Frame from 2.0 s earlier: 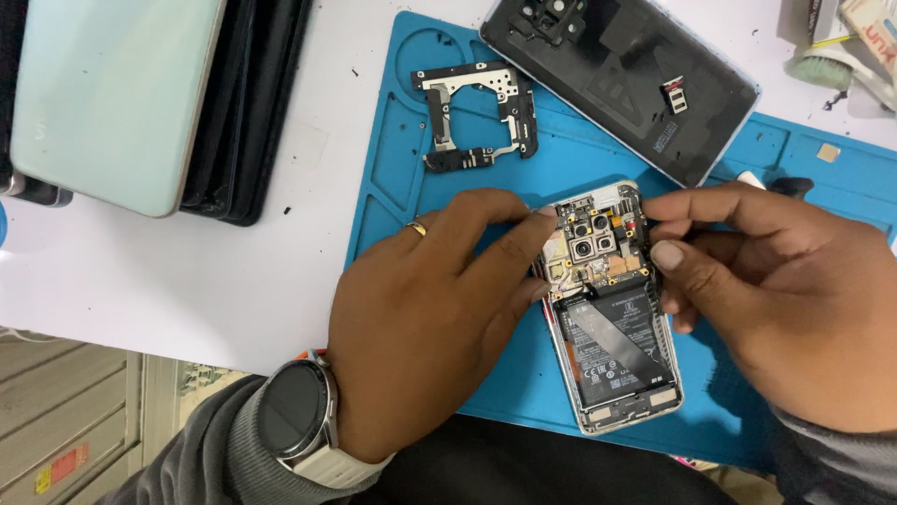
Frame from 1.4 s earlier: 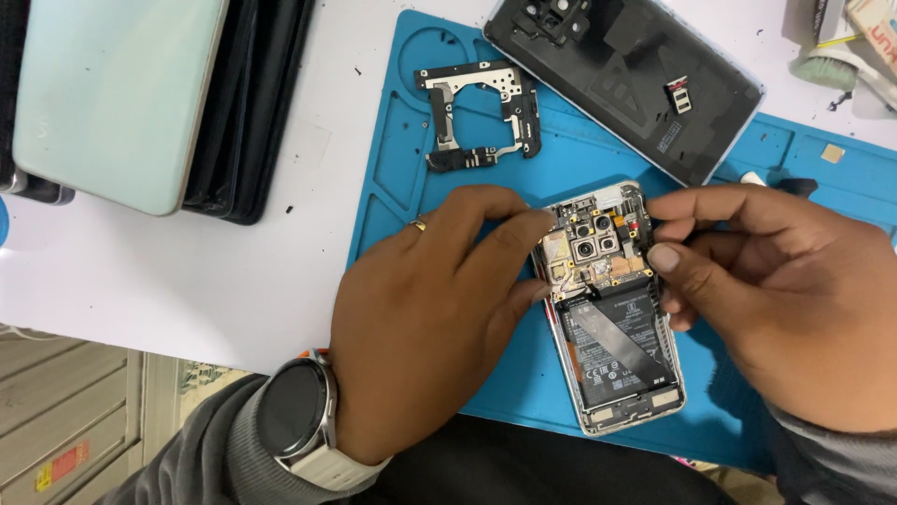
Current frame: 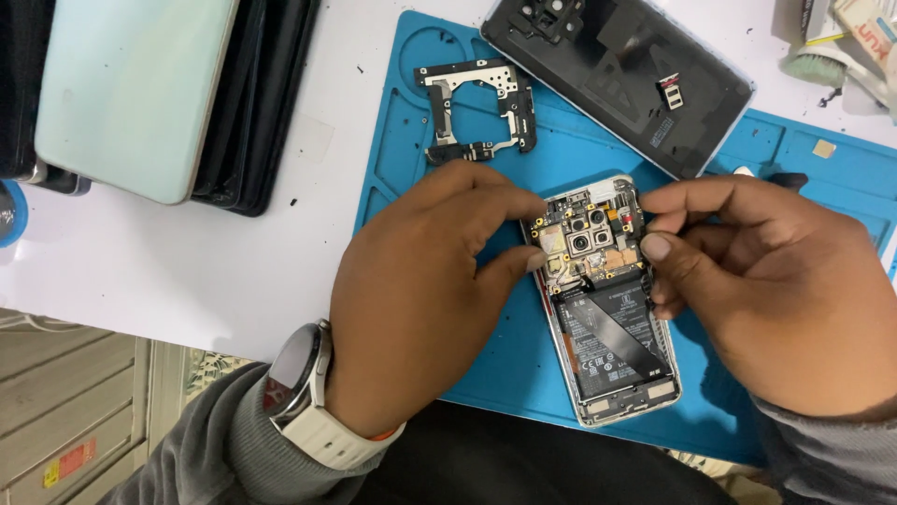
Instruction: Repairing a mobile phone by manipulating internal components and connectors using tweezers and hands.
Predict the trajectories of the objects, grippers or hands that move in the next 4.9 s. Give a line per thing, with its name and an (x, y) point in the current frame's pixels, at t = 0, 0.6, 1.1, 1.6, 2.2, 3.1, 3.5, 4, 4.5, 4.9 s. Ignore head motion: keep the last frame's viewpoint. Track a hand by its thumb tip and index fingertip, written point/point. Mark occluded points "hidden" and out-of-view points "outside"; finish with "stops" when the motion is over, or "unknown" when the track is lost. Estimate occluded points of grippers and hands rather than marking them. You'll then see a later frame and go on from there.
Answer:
left hand: (536, 252)/(534, 208) (536, 254)/(540, 213) (558, 288)/(543, 217) (555, 295)/(543, 221) (565, 286)/(544, 218) (560, 287)/(540, 219) (579, 304)/(543, 217) (577, 293)/(546, 215) (577, 291)/(549, 222) (584, 293)/(552, 219)
right hand: (650, 239)/(646, 208) (650, 242)/(641, 204) (646, 239)/(637, 197) (641, 240)/(638, 193) (640, 245)/(639, 191) (627, 275)/(639, 176) (621, 283)/(630, 180) (620, 281)/(631, 182) (634, 276)/(634, 187) (625, 280)/(637, 185)

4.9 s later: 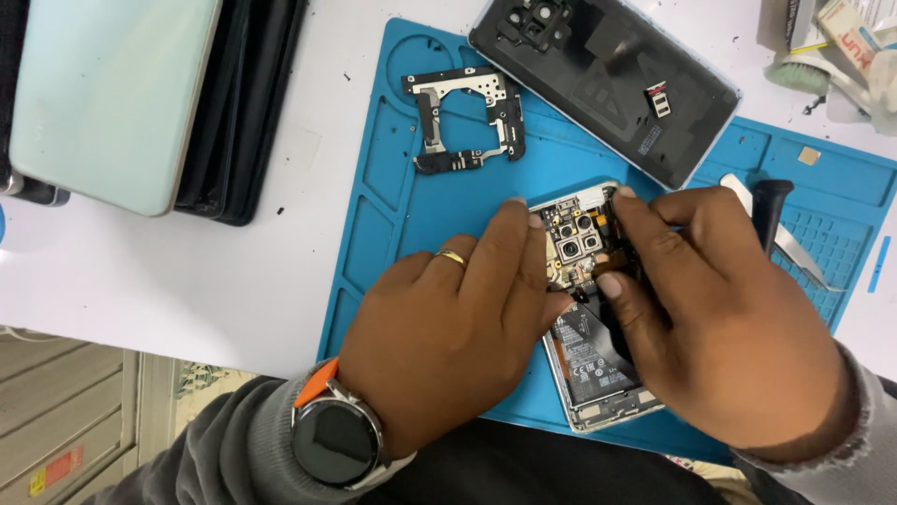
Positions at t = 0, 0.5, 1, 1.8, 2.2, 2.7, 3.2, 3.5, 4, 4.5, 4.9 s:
opened smartphone body: (596, 307) (597, 310) (595, 313) (595, 315) (589, 317) (579, 314) (582, 314) (582, 311) (574, 311) (581, 305) (583, 303)
left hand: (573, 301)/(541, 227) (566, 292)/(534, 228) (550, 279)/(537, 228) (560, 293)/(532, 231) (513, 276)/(530, 227) (515, 281)/(526, 238) (521, 295)/(533, 241) (536, 305)/(546, 241) (524, 290)/(537, 236) (530, 286)/(542, 228) (536, 295)/(545, 223)
right hand: (614, 287)/(625, 192) (645, 270)/(624, 203) (642, 267)/(630, 209) (715, 276)/(697, 238) (590, 318)/(575, 284) (588, 333)/(566, 302) (596, 320)/(586, 300) (614, 385)/(602, 317) (633, 359)/(605, 318) (639, 317)/(629, 267) (628, 334)/(608, 289)

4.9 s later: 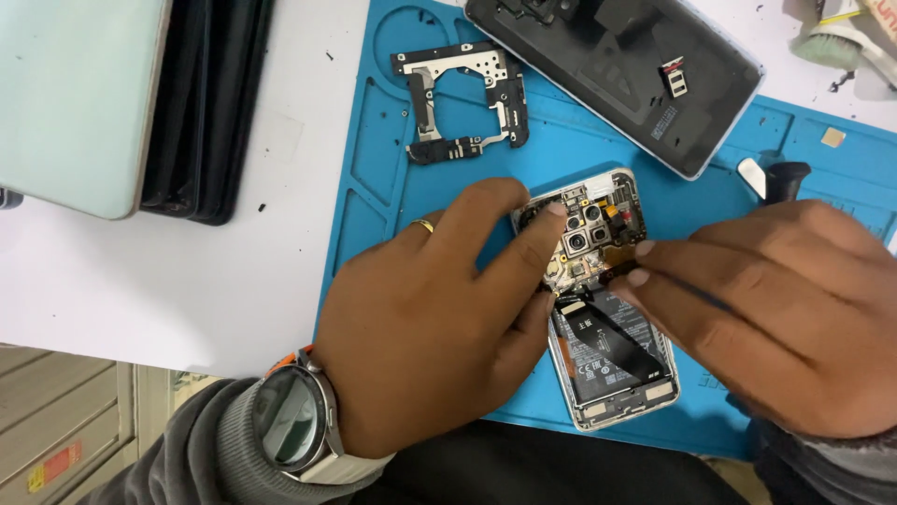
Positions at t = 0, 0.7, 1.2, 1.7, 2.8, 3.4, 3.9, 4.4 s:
opened smartphone body: (598, 299) (602, 301) (599, 301) (593, 300) (595, 301) (598, 302) (614, 302) (612, 319)
phone motherboard with cameras: (584, 240) (588, 241) (586, 241) (580, 242) (580, 241) (585, 240) (595, 241) (595, 256)
black and yellow screwdriver: (783, 184) (783, 184) (783, 184) (783, 184) (783, 184) (783, 184) (773, 242) (825, 263)
left hand: (547, 291)/(558, 212) (556, 291)/(531, 239) (548, 287)/(532, 240) (546, 292)/(528, 243) (553, 300)/(534, 225) (556, 290)/(563, 218) (560, 292)/(559, 228) (543, 296)/(556, 236)
right hand: (646, 331)/(625, 282) (634, 334)/(613, 296) (617, 336)/(598, 298) (599, 336)/(597, 315) (585, 336)/(591, 321) (769, 309)/(772, 250) (741, 273)/(784, 295) (858, 268)/(785, 222)

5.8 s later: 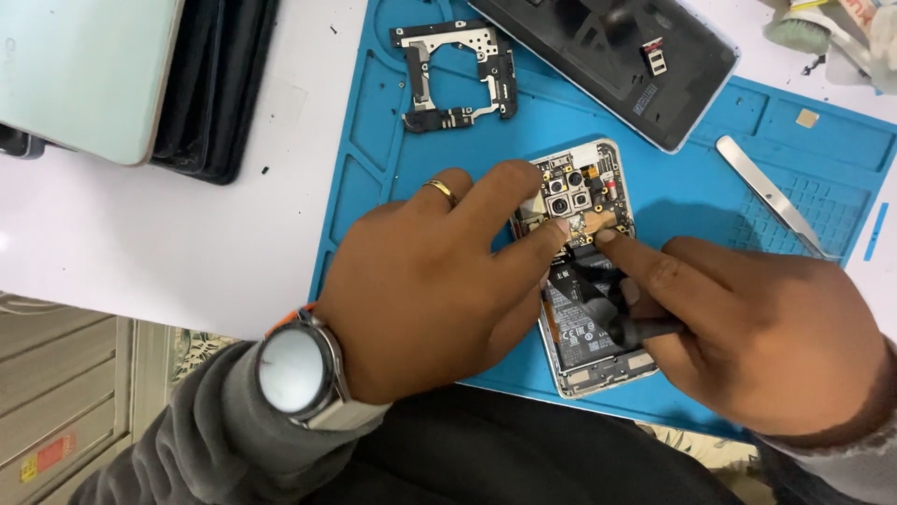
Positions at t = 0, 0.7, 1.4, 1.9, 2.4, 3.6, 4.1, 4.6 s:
opened smartphone body: (583, 268) (592, 278) (587, 285) (576, 273) (593, 277) (590, 274) (598, 273) (610, 275)
black and yellow screwdriver: (648, 328) (663, 349) (647, 339) (641, 338) hidden (822, 329) (795, 291) (675, 284)
left hand: (536, 262)/(553, 231) (542, 259)/(567, 232) (540, 263)/(564, 243) (520, 258)/(554, 238) (541, 259)/(561, 239) (566, 306)/(548, 278) (567, 298)/(533, 297) (572, 295)/(561, 282)
right hand: (648, 312)/(608, 241) (650, 347)/(617, 282) (634, 331)/(608, 270) (683, 308)/(603, 278) (778, 222)/(770, 186) (726, 270)/(706, 244) (721, 237)/(731, 253) (644, 314)/(666, 275)

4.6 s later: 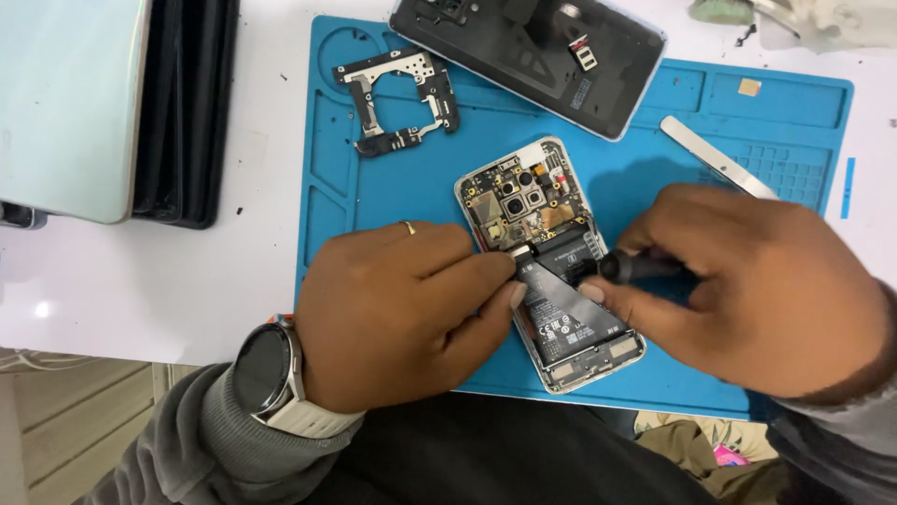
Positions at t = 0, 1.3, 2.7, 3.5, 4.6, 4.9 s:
opened smartphone body: (552, 265) (543, 263) (529, 254) (539, 253) (553, 260) (554, 250)
phone motherboard with cameras: (526, 206) (525, 208) (554, 215) (553, 219) (565, 227) (568, 230)
black and yellow screwdriver: (628, 267) (794, 113) (674, 105) stops
metal tweezers: (726, 167) (726, 167) (681, 208) (679, 192) (676, 205) (677, 207)
left hand: (518, 289)/(509, 277) (503, 264)/(502, 214) (525, 202)/(525, 168) (527, 211)/(515, 186) (528, 227)/(531, 190) (560, 247)/(532, 197)
right hand: (614, 300)/(630, 259) (774, 134)/(847, 39) (673, 205)/(651, 199) (670, 187)/(649, 188) (664, 202)/(640, 200) (665, 208)/(641, 203)

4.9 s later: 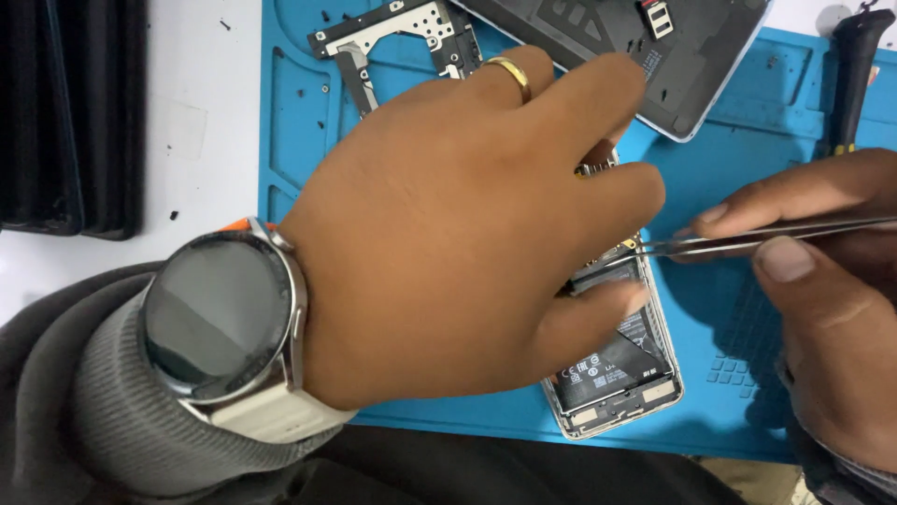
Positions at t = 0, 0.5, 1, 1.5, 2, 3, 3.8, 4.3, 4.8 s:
opened smartphone body: (610, 288) (584, 300) (585, 297) (583, 296) (577, 296) (587, 296) stops
phone motherboard with cameras: (617, 248) (600, 231) (602, 229) (602, 228) (596, 227) (609, 228) stops
metal tweezers: (778, 236) (769, 230) (791, 223) (786, 257) (788, 288) (793, 195) (802, 245) (806, 247) (801, 169)
left hand: (615, 280)/(585, 213) (571, 202)/(541, 213) (585, 221)/(560, 199) (582, 225)/(565, 198) (580, 229)/(548, 204) (584, 233)/(578, 195) stops
right hand: (761, 235)/(715, 218) (764, 209)/(714, 209) (823, 205)/(764, 203) (767, 277)/(744, 225) (755, 306)/(761, 236) (792, 186)/(736, 198) (802, 245)/(755, 219) (791, 254)/(755, 214) (792, 168)/(733, 173)

